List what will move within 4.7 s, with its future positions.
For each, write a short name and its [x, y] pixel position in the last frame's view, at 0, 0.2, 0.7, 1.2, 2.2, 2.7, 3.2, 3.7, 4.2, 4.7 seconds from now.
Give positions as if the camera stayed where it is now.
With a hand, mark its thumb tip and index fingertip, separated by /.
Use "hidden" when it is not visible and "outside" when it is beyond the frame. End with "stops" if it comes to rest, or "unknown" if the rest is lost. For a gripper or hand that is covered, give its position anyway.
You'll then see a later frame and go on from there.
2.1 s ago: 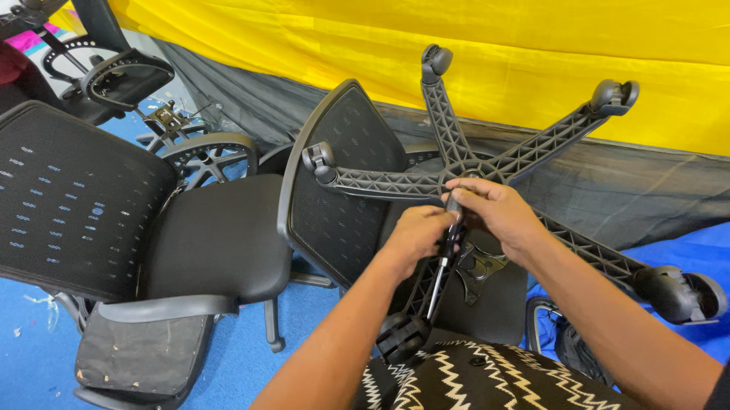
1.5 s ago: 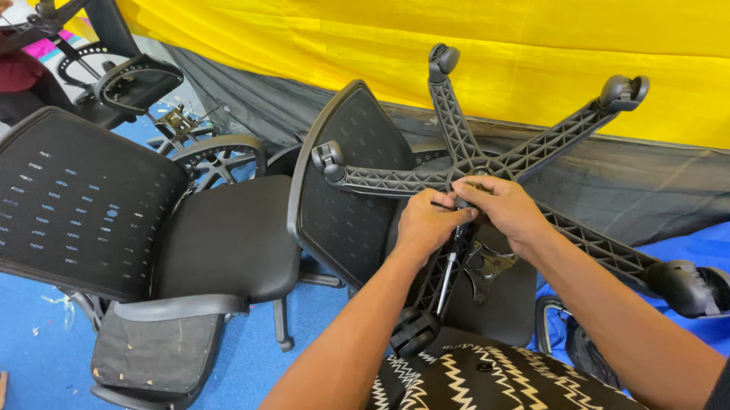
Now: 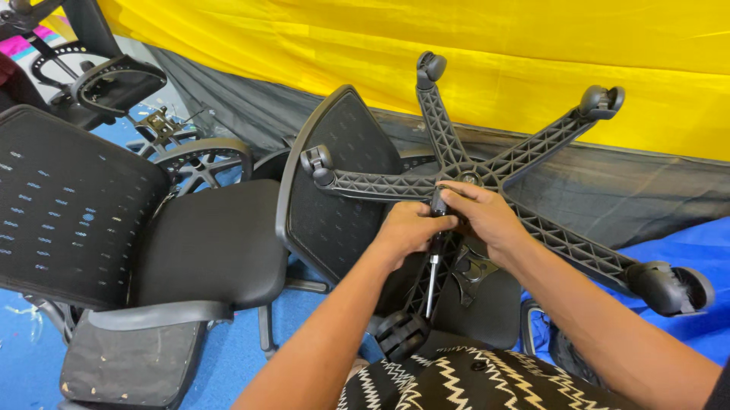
left hand: [457, 221]/[442, 228] [450, 227]/[435, 221] [457, 216]/[446, 207] [428, 212]/[446, 216] [464, 226]/[465, 224] [457, 227]/[443, 218] [447, 217]/[457, 223] [442, 217]/[456, 217] [455, 217]/[465, 215] [455, 217]/[459, 212]
right hand: [446, 193]/[436, 186] [437, 193]/[440, 191] [442, 193]/[440, 196] [446, 180]/[428, 187] [447, 195]/[450, 203] [451, 189]/[457, 185] [441, 191]/[443, 192] [455, 183]/[439, 175] [451, 184]/[433, 183] [452, 185]/[439, 186]

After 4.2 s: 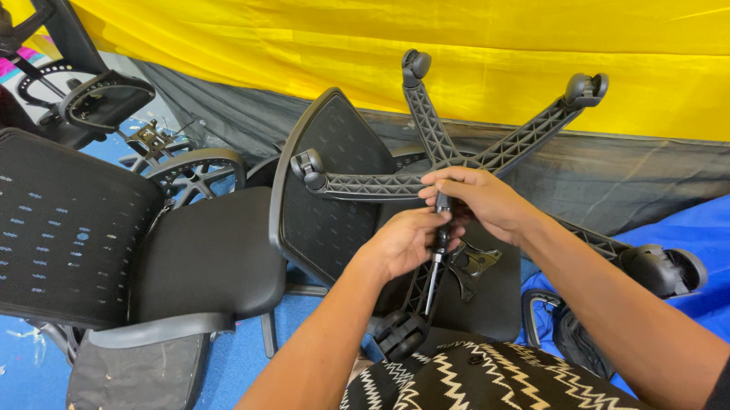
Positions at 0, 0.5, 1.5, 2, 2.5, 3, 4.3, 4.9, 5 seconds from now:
left hand: [446, 214]/[456, 211] [447, 214]/[451, 208] [447, 225]/[444, 221] [451, 226]/[443, 228] [441, 215]/[449, 220] [436, 216]/[456, 221] [450, 220]/[457, 223] [445, 223]/[462, 219] [452, 224]/[461, 226]
right hand: [440, 181]/[423, 181] [442, 182]/[429, 183] [429, 191]/[432, 194] [428, 184]/[423, 188] [440, 185]/[429, 189] [446, 181]/[431, 191] [447, 184]/[434, 189] [447, 180]/[433, 187] [435, 188]/[429, 197]

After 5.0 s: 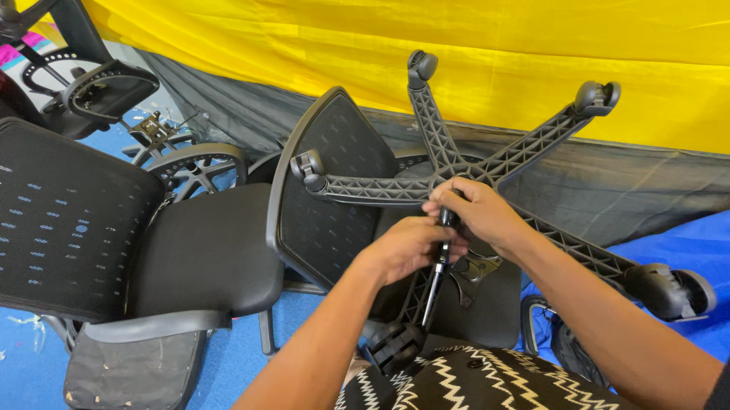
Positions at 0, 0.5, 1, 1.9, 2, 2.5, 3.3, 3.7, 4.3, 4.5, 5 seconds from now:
left hand: [455, 230]/[463, 232] [436, 226]/[450, 224] [444, 222]/[455, 223] [444, 222]/[455, 218] [441, 225]/[448, 228] [442, 223]/[446, 221] [457, 224]/[461, 218] [451, 231]/[436, 224] [454, 229]/[448, 233] [434, 226]/[442, 226] [441, 218]/[448, 221]
right hand: [438, 193]/[432, 201] [454, 183]/[435, 192] [450, 186]/[432, 193] [454, 185]/[436, 195] [449, 191]/[436, 197] [450, 186]/[434, 192] [448, 180]/[429, 194] [446, 184]/[436, 201] [439, 198]/[443, 198] [450, 185]/[435, 194] [451, 185]/[437, 188]

